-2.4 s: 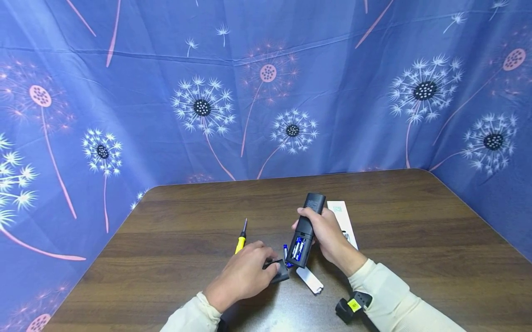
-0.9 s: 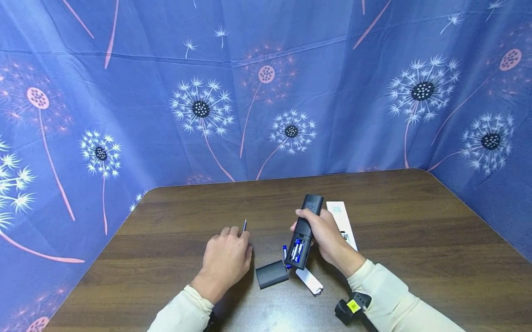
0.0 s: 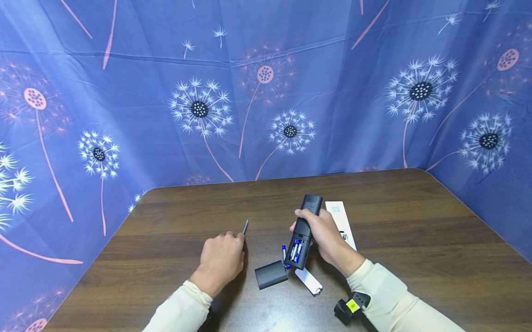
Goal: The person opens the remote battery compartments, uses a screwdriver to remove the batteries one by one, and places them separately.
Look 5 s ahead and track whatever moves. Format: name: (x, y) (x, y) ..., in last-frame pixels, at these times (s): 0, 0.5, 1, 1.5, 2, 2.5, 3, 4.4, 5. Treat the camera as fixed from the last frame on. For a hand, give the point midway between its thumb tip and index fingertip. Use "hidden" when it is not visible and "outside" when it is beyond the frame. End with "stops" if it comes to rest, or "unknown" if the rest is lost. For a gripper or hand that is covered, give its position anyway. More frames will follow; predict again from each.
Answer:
yellow-handled screwdriver: (244, 233) (245, 239) (246, 242) (247, 239) (253, 242) (255, 247) (256, 249) (265, 247) (268, 246)
left hand: (243, 250) (237, 255) (237, 255) (242, 254) (249, 254) (251, 257) (262, 253) (275, 252) (278, 249)

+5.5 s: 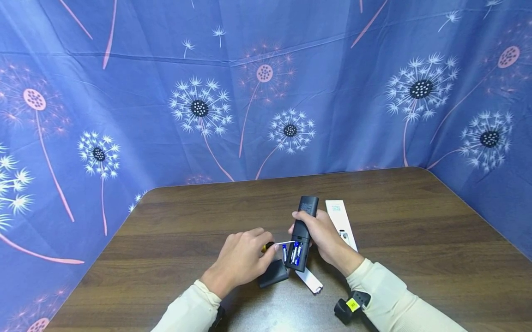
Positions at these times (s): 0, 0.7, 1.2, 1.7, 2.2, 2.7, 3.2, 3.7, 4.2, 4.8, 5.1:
yellow-handled screwdriver: (270, 245) (271, 245) (278, 244) (282, 247) (283, 249) (284, 250) stops
blue and silver battery: (295, 253) (294, 254) (294, 255) (296, 259) (299, 261) (298, 262) (299, 264) stops
blue and silver battery: (298, 255) (297, 256) (299, 257) (300, 260) (302, 262) stops
left hand: (280, 250) (279, 250) (277, 250) (281, 252) (281, 255) (281, 257) stops
right hand: (299, 216) (298, 218) (297, 219) (296, 221) (295, 223) (294, 225) stops

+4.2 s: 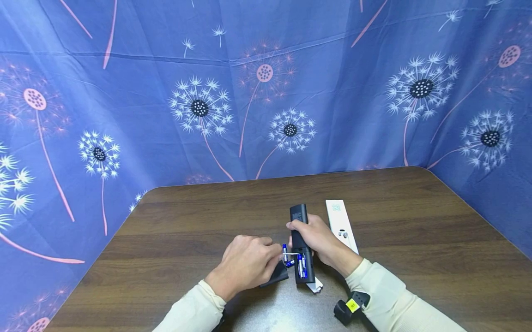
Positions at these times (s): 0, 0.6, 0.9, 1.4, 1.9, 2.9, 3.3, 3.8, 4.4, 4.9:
right hand: (295, 228) (295, 228) (295, 228) (295, 228) (295, 228) (296, 229) (298, 229) (300, 226) (304, 224) (305, 224)

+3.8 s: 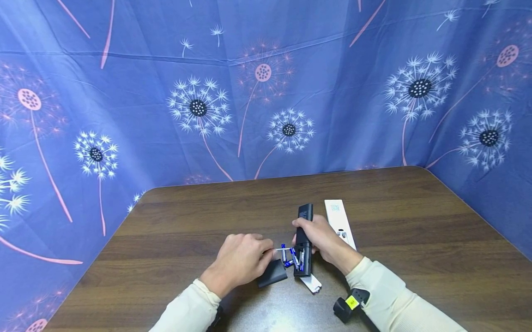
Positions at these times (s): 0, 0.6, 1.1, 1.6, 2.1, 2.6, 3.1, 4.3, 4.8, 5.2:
yellow-handled screwdriver: (275, 250) (275, 249) (274, 250) (273, 251) (274, 253) (274, 254) (274, 254) (275, 256) (277, 260) (279, 263)
blue and silver battery: (295, 259) (295, 257) (296, 258) (296, 259) (293, 270) (290, 276) stops
left hand: (276, 256) (276, 254) (275, 256) (274, 258) (275, 259) (275, 260) (275, 259) (277, 261) (277, 268) (281, 272)

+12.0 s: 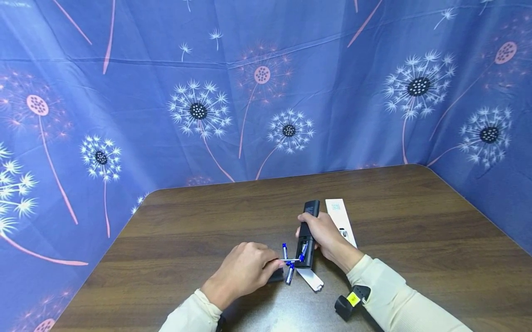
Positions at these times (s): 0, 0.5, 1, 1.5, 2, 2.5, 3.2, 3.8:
yellow-handled screwdriver: (280, 260) (281, 260) (279, 258) (279, 259) (277, 257) (271, 256) (267, 254) (268, 252)
blue and silver battery: (303, 252) (303, 252) (303, 251) (303, 251) (301, 251) (300, 249) (297, 247) (290, 266)
left hand: (285, 269) (286, 269) (285, 266) (285, 266) (283, 264) (280, 262) (278, 259) (279, 257)

